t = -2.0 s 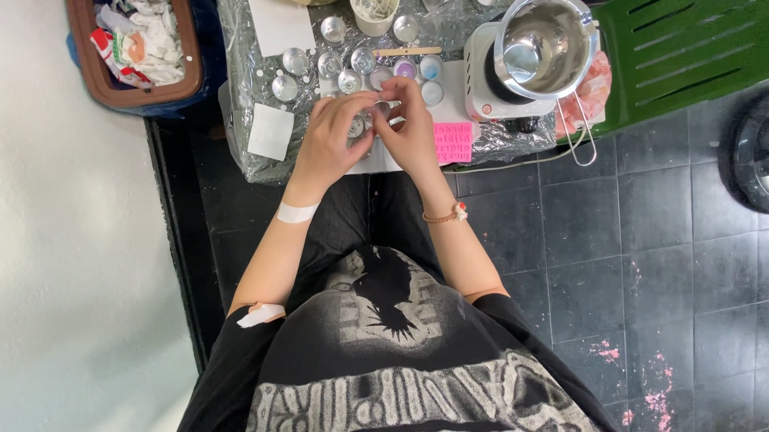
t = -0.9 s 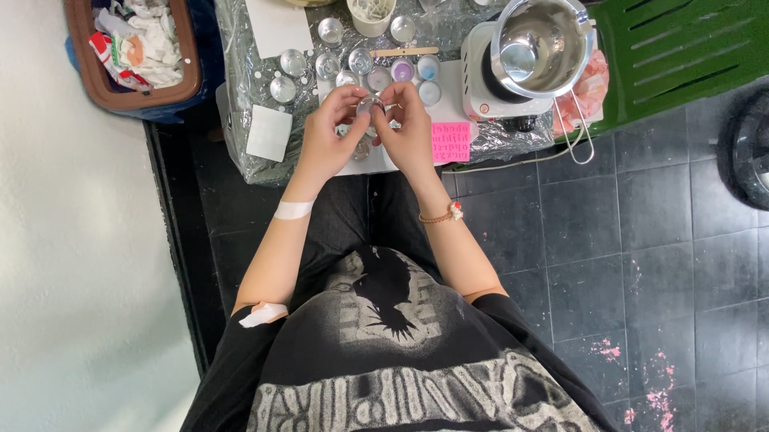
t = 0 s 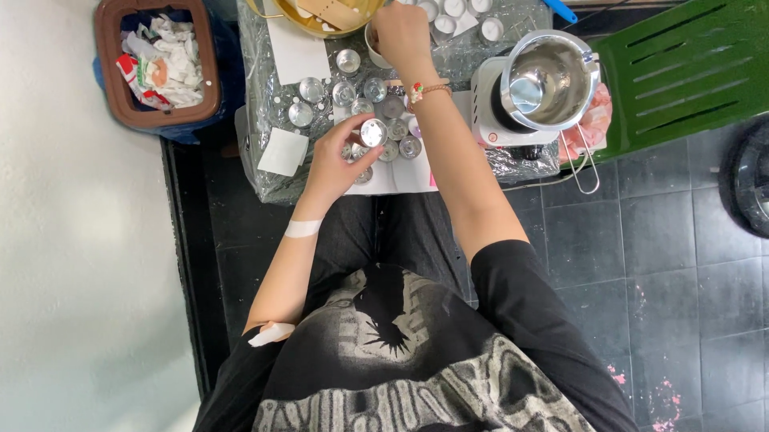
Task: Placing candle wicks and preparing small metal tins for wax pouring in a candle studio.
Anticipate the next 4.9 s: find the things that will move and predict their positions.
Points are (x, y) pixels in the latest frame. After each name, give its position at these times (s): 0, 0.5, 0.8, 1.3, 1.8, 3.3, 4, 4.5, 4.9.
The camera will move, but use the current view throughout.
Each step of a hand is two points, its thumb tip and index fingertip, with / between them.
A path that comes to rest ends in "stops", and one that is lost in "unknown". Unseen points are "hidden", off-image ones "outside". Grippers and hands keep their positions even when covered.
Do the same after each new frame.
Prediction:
small metal tealight tin: (373, 132) (346, 119) (351, 118) (363, 125) (362, 129) (334, 109) stops
short candle wick with metal tab: hidden hidden (363, 94) (369, 125) (365, 126) hidden hidden hidden hidden
left hand: (382, 151)/(373, 116) (359, 134)/(345, 103) (360, 136)/(346, 102) (371, 144)/(361, 109) (370, 147)/(362, 110) (335, 129)/(319, 93) (310, 133)/(302, 117) (308, 128)/(294, 116) (317, 130)/(296, 107)

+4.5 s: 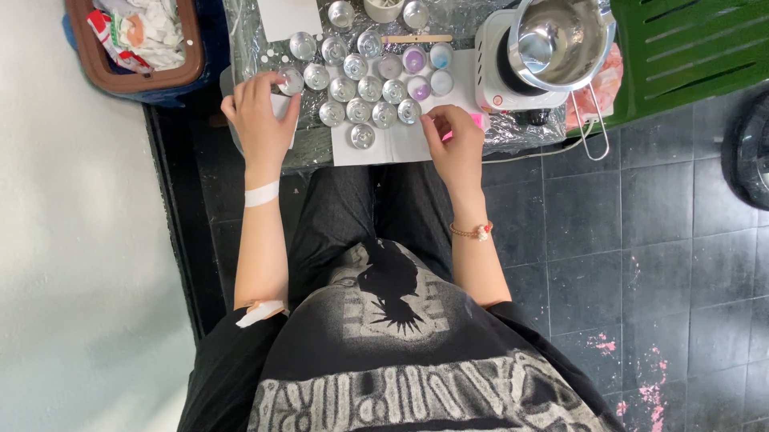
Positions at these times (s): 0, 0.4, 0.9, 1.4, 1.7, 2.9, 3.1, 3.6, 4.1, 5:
small metal tealight tin: (291, 82) (295, 84) (298, 81) (306, 76) (302, 83) stops
small white sticker sheet: (284, 115) (284, 115) (284, 115) (284, 115) (284, 115) (282, 111) (279, 92) (335, 80) (329, 77) (281, 122)
short candle wick with metal tab: hidden hidden hidden hidden hidden hidden outside (354, 70) (371, 72) (396, 74)
left hand: (297, 97)/(282, 83) (306, 99)/(283, 74) (310, 101)/(285, 75) (314, 94)/(291, 75) (316, 99)/(294, 79) (276, 110)/(270, 102) (276, 100)/(268, 95) (319, 83)/(319, 86) (316, 82)/(316, 84) (304, 138)/(292, 131)
right hand: (422, 118)/(428, 118) (425, 118)/(430, 117) (427, 134)/(433, 132) (410, 127)/(416, 123) (420, 5)/(421, 2) outside outside (354, 79)/(345, 70) (333, 87)/(339, 78) (400, 74)/(401, 70)

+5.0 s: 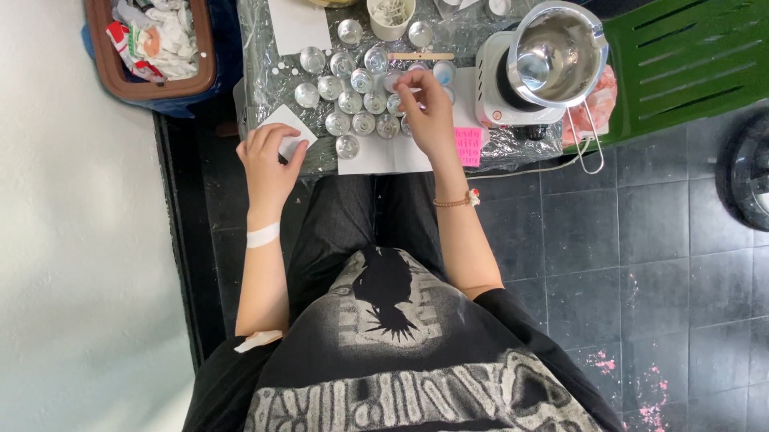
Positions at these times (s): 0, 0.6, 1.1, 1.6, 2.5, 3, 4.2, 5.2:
short candle wick with metal tab: (398, 86) (386, 107) (363, 120) (365, 118) (364, 114) (366, 115) (375, 118) (374, 115)
left hand: (307, 146)/(296, 139) (351, 142)/(346, 134) (359, 125)/(355, 117) (361, 122)/(354, 112) (362, 122)/(351, 108) (367, 123)/(355, 108) (372, 124)/(367, 120) (371, 122)/(367, 121)
right hand: (402, 87)/(403, 83) (382, 109)/(384, 103) (368, 123)/(367, 117) (370, 124)/(368, 122) (368, 120)/(367, 121) (370, 123)/(372, 121) (380, 119)/(373, 120) (377, 119)/(375, 119)

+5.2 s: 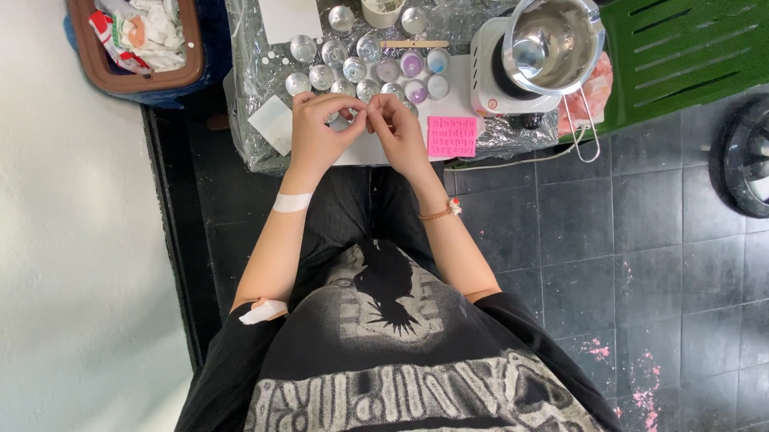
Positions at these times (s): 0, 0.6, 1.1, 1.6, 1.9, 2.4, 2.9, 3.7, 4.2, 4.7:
short candle wick with metal tab: (367, 107) (366, 107) (372, 105) (376, 104) (376, 111) stops
left hand: (363, 114)/(360, 113) (363, 114)/(360, 115) (370, 110)/(363, 109) (373, 110)/(369, 102) (373, 116)/(367, 108) (377, 114)/(358, 99) (377, 112)/(367, 100) (374, 111)/(364, 111) (376, 114)/(371, 89) (375, 112)/(374, 108)
right hand: (370, 111)/(368, 111) (369, 112)/(369, 111) (375, 107)/(370, 110) (382, 108)/(376, 110) (381, 115)/(379, 121) (384, 115)/(380, 122) (388, 108)/(383, 107) (377, 113)/(375, 113) (387, 110)/(380, 112) (388, 110)/(383, 116)

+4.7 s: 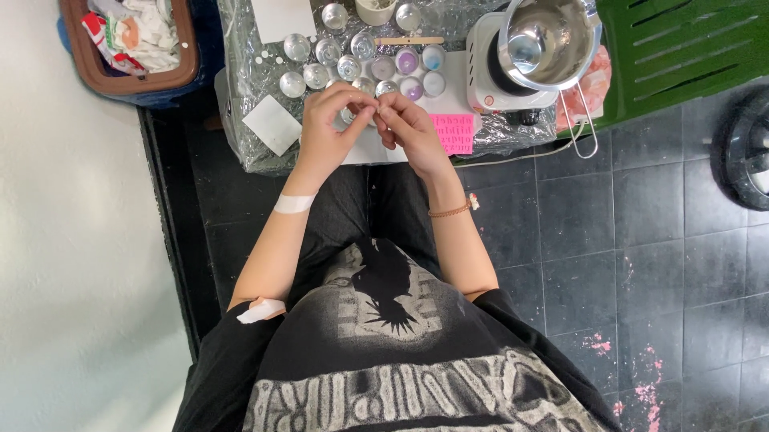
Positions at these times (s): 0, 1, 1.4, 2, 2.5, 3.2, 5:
left hand: (371, 109)/(371, 105) (366, 106)/(364, 97) (373, 109)/(373, 105) (371, 117)/(365, 113) (369, 119)/(362, 116) (371, 117)/(366, 110) (303, 96)/(289, 86)
right hand: (385, 107)/(380, 113) (375, 106)/(378, 97) (381, 111)/(383, 105) (375, 118)/(379, 113) (372, 122)/(379, 114) (378, 116)/(379, 112) unknown

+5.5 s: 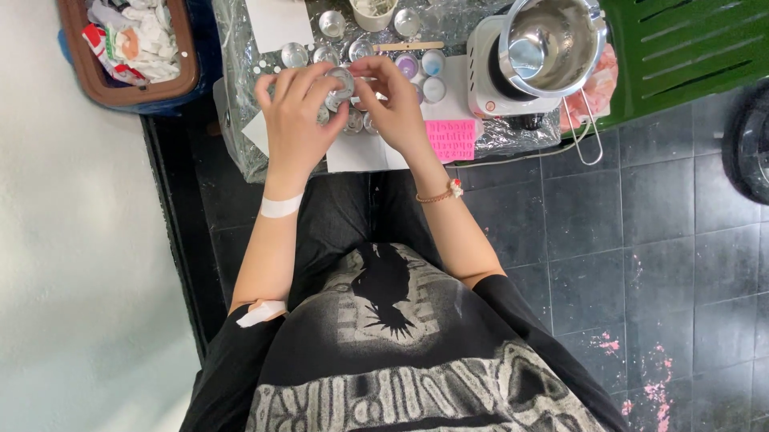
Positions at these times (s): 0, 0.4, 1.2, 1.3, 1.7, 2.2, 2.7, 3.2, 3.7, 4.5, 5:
small metal tealight tin: (339, 84) (350, 91) (352, 94) (350, 93) (345, 87) (344, 90) (355, 102) (363, 102) (357, 102) (364, 105) (328, 79)
left hand: (344, 101)/(337, 90) (354, 109)/(350, 92) (353, 110)/(345, 81) (352, 111)/(343, 72) (355, 108)/(341, 75) (358, 112)/(340, 81) (367, 118)/(354, 89) (373, 118)/(363, 88) (373, 117)/(365, 86) (373, 120)/(363, 90) (343, 97)/(325, 67)
right hand: (357, 83)/(354, 66) (355, 96)/(357, 70) (361, 98)/(356, 72) (362, 101)/(357, 71) outside (385, 18)/(390, 16) (378, 98)/(385, 90) (373, 105)/(381, 98) (369, 103)/(373, 97) (370, 111)/(372, 102) (411, 86)/(414, 76)

